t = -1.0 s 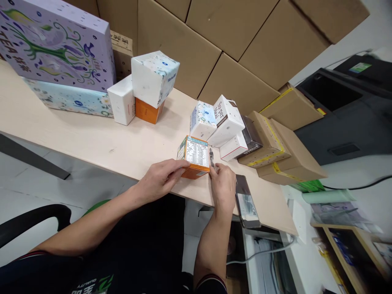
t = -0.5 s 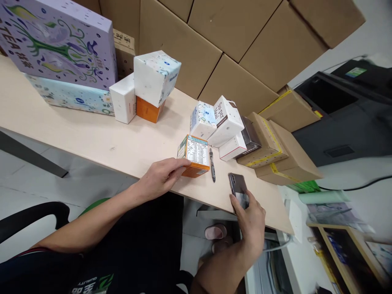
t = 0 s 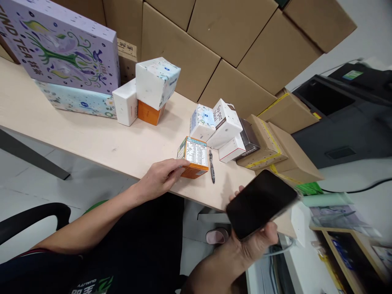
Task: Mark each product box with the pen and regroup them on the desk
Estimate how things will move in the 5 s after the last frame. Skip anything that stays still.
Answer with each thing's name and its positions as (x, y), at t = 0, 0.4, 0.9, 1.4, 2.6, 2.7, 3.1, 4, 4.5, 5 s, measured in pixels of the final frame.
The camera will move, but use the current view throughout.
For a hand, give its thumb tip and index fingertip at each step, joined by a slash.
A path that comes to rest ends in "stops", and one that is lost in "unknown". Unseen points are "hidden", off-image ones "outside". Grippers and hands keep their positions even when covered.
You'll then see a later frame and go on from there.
smartphone: (262, 204) (204, 198) (196, 183) (196, 181) (244, 195) (241, 197) (241, 196) (245, 207) stops
orange box with printed label: (194, 157) (190, 151) (183, 149) (183, 149) (194, 156) (194, 156) (192, 149) (173, 117) stops
floral tissue pack: (202, 123) (202, 123) (202, 123) (202, 123) (202, 123) (202, 123) (202, 123) (205, 118) (205, 125) (188, 162)
left hand: (182, 170)/(190, 164) (180, 169)/(189, 167) (178, 173)/(184, 179) (178, 174)/(185, 174) (182, 171)/(189, 164) (184, 171)/(190, 163) (194, 165)/(204, 164) (215, 135)/(211, 122) (201, 140)/(206, 135) (163, 162)/(161, 147)
right hand: (263, 214)/(255, 190) (224, 187)/(191, 184) (218, 177)/(181, 174) (216, 175)/(189, 169) (238, 200)/(249, 195) (235, 199)/(248, 196) (238, 196)/(248, 192) (225, 189)/(224, 186) (226, 188)/(224, 186) (214, 173)/(206, 175)

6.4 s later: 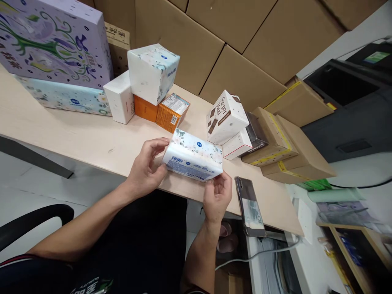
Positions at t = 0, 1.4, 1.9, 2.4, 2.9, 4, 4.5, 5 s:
floral tissue pack: (194, 156) (197, 157) (202, 157) (202, 158) (200, 157) stops
black pen: hidden (238, 165) (253, 181) (252, 183) (265, 198) (238, 167) stops
left hand: (172, 164)/(169, 145) (184, 166)/(189, 155) (185, 166)/(191, 160) (184, 166)/(191, 160) (185, 166)/(191, 158) stops
right hand: (210, 179)/(216, 167) (233, 164)/(232, 166) (242, 170)/(241, 170) (241, 169)/(243, 167) (251, 175)/(253, 176) (209, 156)/(205, 161) stops

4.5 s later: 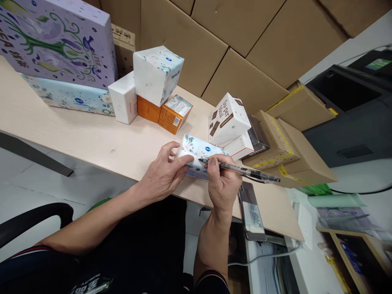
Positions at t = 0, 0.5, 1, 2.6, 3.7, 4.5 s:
smartphone: (252, 211) (252, 211) (252, 211) (278, 226) (209, 193) (207, 191)
floral tissue pack: (202, 157) (202, 155) (203, 157) (202, 157) (191, 150) (191, 149)
black pen: (240, 170) (239, 170) (285, 197) (232, 184) stops
right hand: (211, 158)/(207, 163) (211, 158)/(206, 162) (263, 173)/(253, 174) (281, 238)/(267, 203) (231, 181)/(198, 168) (227, 180)/(200, 166)

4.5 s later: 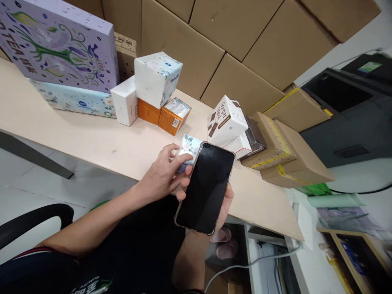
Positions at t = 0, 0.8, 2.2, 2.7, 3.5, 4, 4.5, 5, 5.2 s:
smartphone: (205, 188) (210, 192) (249, 194) (256, 200) (258, 209) stops
floral tissue pack: (190, 150) (193, 151) (202, 160) (191, 83) (183, 96) stops
white Super Meal box: (227, 121) (227, 121) (227, 121) (227, 121) (222, 122) (209, 148) (203, 163) stops
left hand: (182, 172)/(192, 158) (183, 170)/(191, 158) (182, 171)/(193, 152) (196, 111)/(186, 88) (191, 170)/(187, 170) (199, 182)/(195, 154) (177, 183)/(191, 161) (178, 184)/(189, 164) (178, 184)/(189, 164)
right hand: (225, 178)/(198, 164) (231, 183)/(206, 169) (243, 195)/(250, 190) (247, 198)/(253, 190) (223, 121)/(240, 114) (238, 157)/(236, 152) (219, 187)/(211, 180) (225, 173)/(224, 174) (224, 173)/(221, 174)

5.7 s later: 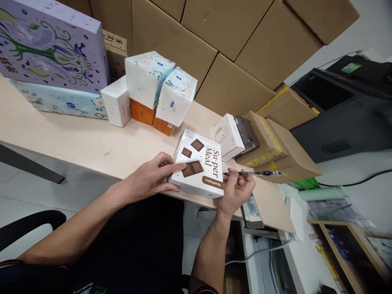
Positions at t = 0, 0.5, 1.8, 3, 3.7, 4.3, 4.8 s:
black pen: (252, 173) (246, 183) (239, 150) (240, 162) (239, 184) (260, 188) (280, 193)
white Super Meal box: (198, 163) (199, 165) (199, 165) (199, 163) (191, 164) (202, 164) (203, 173)
left hand: (177, 187)/(187, 166) (179, 190)/(188, 168) (178, 188)/(187, 170) (186, 179)/(192, 156) (199, 185)/(196, 155) (224, 200)/(233, 194) (222, 217)/(234, 218)
right hand: (235, 171)/(240, 172) (232, 172)/(232, 169) (220, 142)/(219, 147) (224, 148)/(222, 149) (227, 164)/(226, 163) (247, 168)/(239, 164) (262, 170)/(250, 167)

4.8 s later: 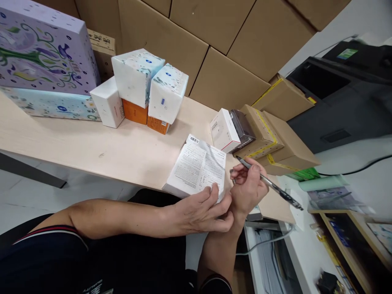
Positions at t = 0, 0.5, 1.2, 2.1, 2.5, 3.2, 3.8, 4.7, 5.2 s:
smartphone: (254, 213) (254, 213) (254, 213) (254, 213) (239, 187) (271, 214) hidden (205, 187) (266, 201)
black pen: (268, 182) (244, 161) (240, 159) hidden hidden hidden hidden hidden hidden
white Super Meal box: (197, 168) (200, 169) (200, 167) (199, 162) (198, 162) (199, 162) (189, 150) (190, 150) (198, 162)
left hand: (218, 211)/(230, 211) (191, 180)/(197, 176) (188, 180)/(196, 176) (188, 171)/(193, 170) (188, 171)/(192, 169) (187, 171)/(192, 170) (187, 174)/(191, 171) (187, 174)/(192, 171) (194, 189)/(193, 170)
right hand: (255, 163)/(244, 160) (226, 151)/(222, 158) (223, 151)/(218, 161) (221, 172)/(219, 160) (237, 191)/(251, 185) (289, 212)/(264, 186) (231, 173)/(206, 164) (233, 175)/(205, 165) (276, 202)/(268, 184)

